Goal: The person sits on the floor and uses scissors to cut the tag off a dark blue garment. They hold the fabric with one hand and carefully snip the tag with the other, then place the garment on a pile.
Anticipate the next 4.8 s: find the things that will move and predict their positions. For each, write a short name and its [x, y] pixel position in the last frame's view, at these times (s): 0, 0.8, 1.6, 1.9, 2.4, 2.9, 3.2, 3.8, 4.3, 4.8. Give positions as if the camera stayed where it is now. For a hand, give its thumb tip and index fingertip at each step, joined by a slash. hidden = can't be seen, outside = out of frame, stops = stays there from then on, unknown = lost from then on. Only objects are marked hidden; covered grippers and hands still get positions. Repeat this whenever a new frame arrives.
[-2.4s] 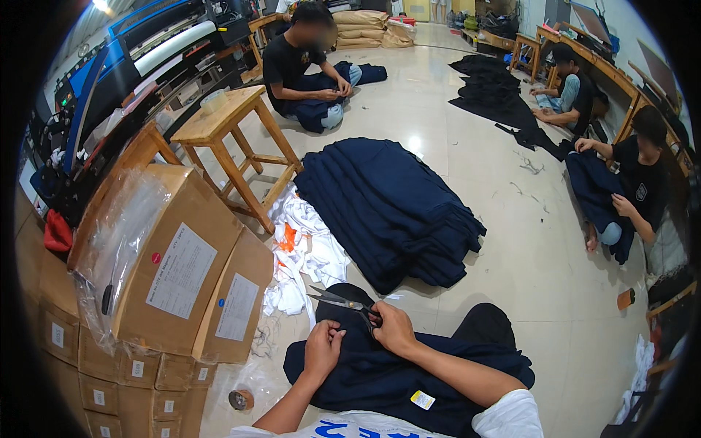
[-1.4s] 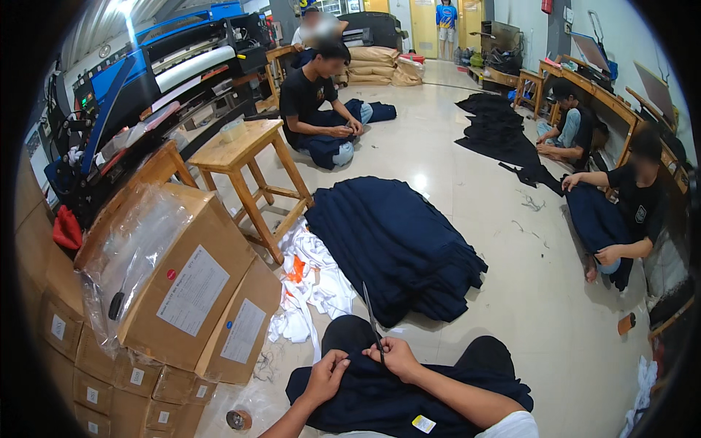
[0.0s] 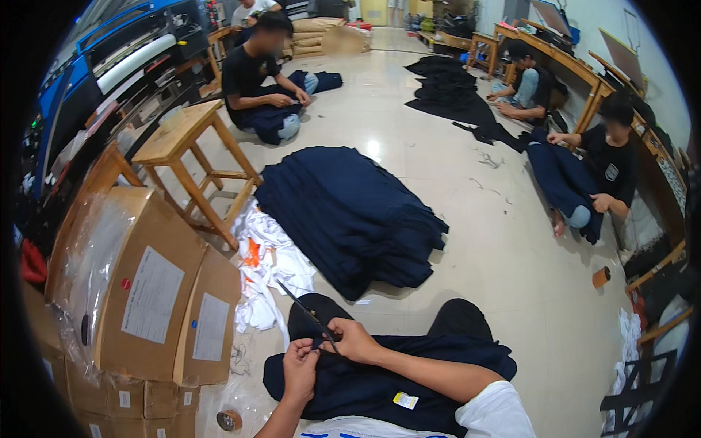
black tailor scissors: [312, 316] [306, 308] [300, 307] [301, 306] [351, 364] [335, 384] [334, 383] [334, 382] [344, 374] [321, 336]
left hand: [316, 352]/[310, 342] [326, 364]/[317, 350] [314, 353]/[308, 346] [310, 351]/[309, 353] [302, 342]/[305, 351] [299, 341]/[301, 349] [299, 341]/[301, 349] [302, 343]/[305, 351] [298, 343]/[301, 350] [316, 350]/[313, 346]
right hand: [320, 346]/[329, 338] [321, 337]/[328, 329] [316, 336]/[325, 331] [315, 336]/[326, 331] [356, 378]/[358, 401] [345, 399]/[355, 417] [344, 397]/[353, 416] [341, 398]/[353, 414] [348, 396]/[359, 408] [323, 366]/[341, 354]

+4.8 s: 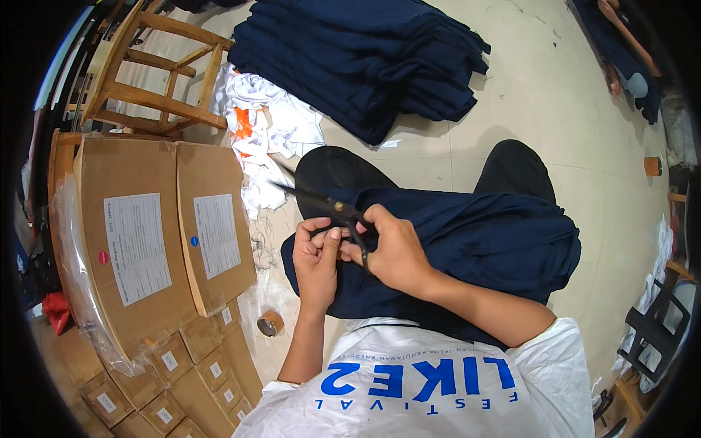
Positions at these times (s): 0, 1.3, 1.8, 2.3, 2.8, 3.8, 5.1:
black tailor scissors: [337, 208] [414, 188] [396, 267] [390, 259] [389, 258] [352, 173] outside
dark blue garment with yellow tag: [444, 250] [416, 255] [423, 246] [423, 245] [423, 244] [421, 272] [426, 248]
left hand: [335, 229]/[332, 223] [331, 220]/[336, 220] [328, 220]/[333, 219] [330, 221]/[334, 222] [331, 222]/[335, 222] [355, 233]/[346, 219] [331, 237]/[325, 233]
right hand: [348, 251]/[368, 228] [394, 227]/[404, 245] [403, 299]/[427, 317] [394, 291]/[420, 308] [394, 291]/[418, 306] [361, 221]/[372, 207] [310, 89]/[333, 84]

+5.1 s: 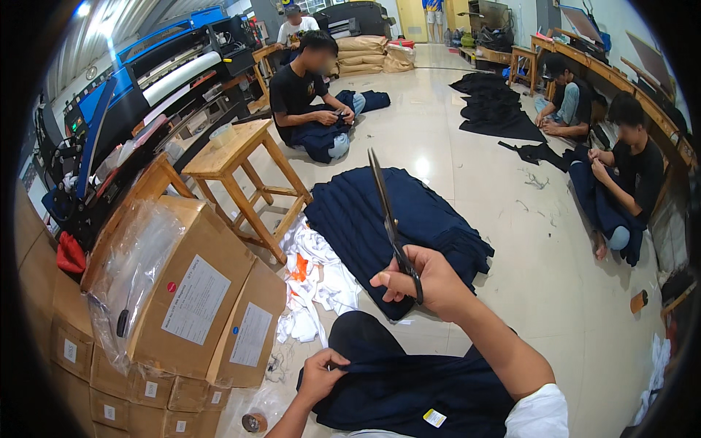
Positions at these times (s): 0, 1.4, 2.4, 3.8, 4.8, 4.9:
black tailor scissors: [391, 224] [384, 331] [355, 363] [360, 319] [369, 313] [365, 313]
dark blue garment with yellow tag: [416, 392] [415, 402] [412, 411] [414, 400] stops
left hand: [348, 370]/[346, 366] [361, 361]/[339, 340] [348, 399]/[345, 392] [352, 338]/[349, 340] [339, 330]/[338, 331] [338, 331]/[337, 330]
right hand: [383, 279]/[392, 279] [384, 362]/[397, 356] [369, 392]/[379, 385] [368, 345]/[380, 339] stops

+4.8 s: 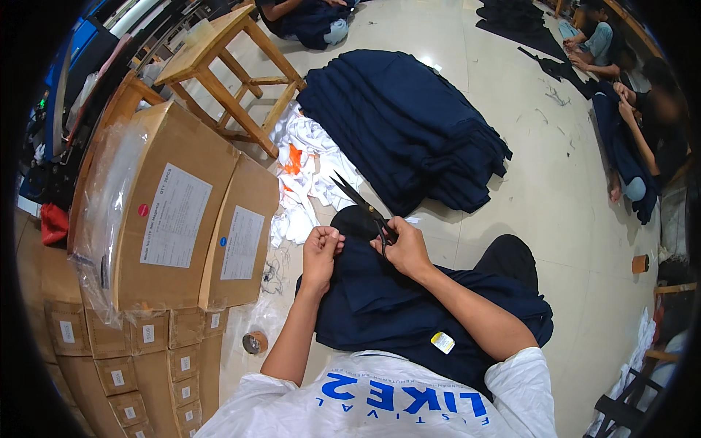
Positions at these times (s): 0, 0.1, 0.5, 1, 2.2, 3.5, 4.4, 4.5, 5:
black tailor scissors: [370, 210] [366, 210] [398, 251] [390, 252] [389, 251] [390, 252] [359, 227] [358, 229] [363, 223]
left hand: [336, 231]/[336, 232] [336, 232]/[334, 230] [333, 232]/[331, 228] [330, 229]/[328, 226] [339, 231]/[333, 225] [343, 230]/[337, 223] [324, 247]/[321, 234] [312, 248]/[308, 234] [308, 251]/[307, 254]
right hand: [370, 243]/[387, 237] [367, 246]/[386, 242] [419, 272]/[432, 261] [424, 273]/[425, 261] [424, 263]/[424, 260] [425, 263]/[425, 261] [372, 260]/[384, 253] stops

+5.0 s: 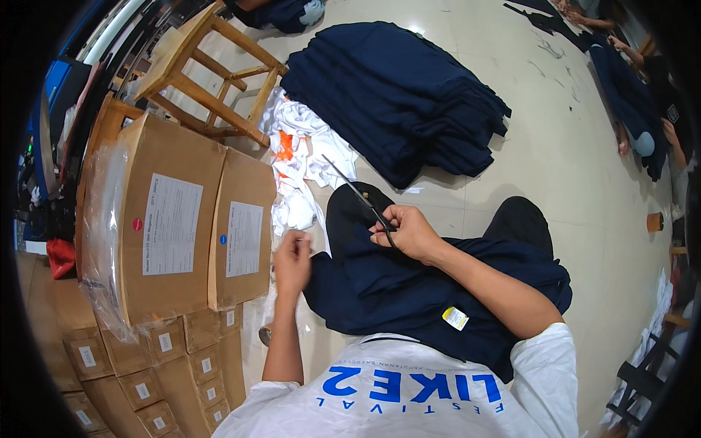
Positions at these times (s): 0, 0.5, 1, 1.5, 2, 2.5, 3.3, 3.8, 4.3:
black tailor scissors: [363, 198] [360, 211] [353, 202] [350, 188] [349, 192] [347, 197] [345, 193] [344, 194] [369, 185]
left hand: [312, 234]/[311, 237] [364, 244]/[361, 246] [344, 248]/[344, 248] [364, 263]/[348, 243] [363, 258]/[363, 248] [350, 246]/[349, 243] [356, 259]/[353, 245] [356, 260]/[354, 257] [349, 250]/[349, 252]
right hand: [376, 236]/[384, 228] [371, 249]/[380, 241] [374, 239]/[379, 229] [365, 226]/[368, 217] [366, 231]/[368, 222] [367, 233]/[369, 225] [364, 230]/[369, 223] [361, 230]/[370, 224] [368, 223]/[385, 229]

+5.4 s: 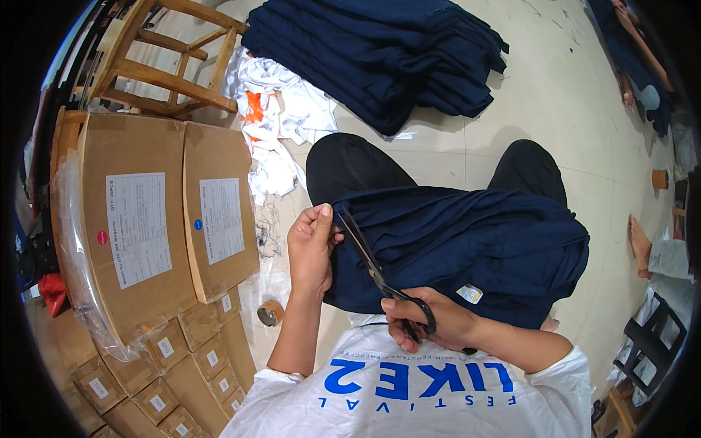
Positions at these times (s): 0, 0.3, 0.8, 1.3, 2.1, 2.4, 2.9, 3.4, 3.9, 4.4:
black tailor scissors: [373, 267] [369, 269] [371, 266] [370, 268] [374, 268] [374, 269] [373, 269] [377, 266] [467, 162] [384, 191]
left hand: [326, 206]/[330, 211] [326, 207]/[332, 212] [334, 212]/[336, 216] [333, 213]/[335, 217] [340, 211]/[337, 209] [336, 211]/[335, 209] [329, 204]/[329, 206] [324, 206]/[324, 208] [304, 200]/[303, 201] [327, 200]/[323, 201]
right hand: [384, 301]/[394, 323] [381, 301]/[391, 321] [379, 291]/[393, 318] [376, 296]/[392, 323] [381, 299]/[395, 321] [381, 300]/[394, 319] [379, 306]/[393, 320] [383, 302]/[396, 322] [468, 211]/[468, 248] [377, 247]/[408, 220]

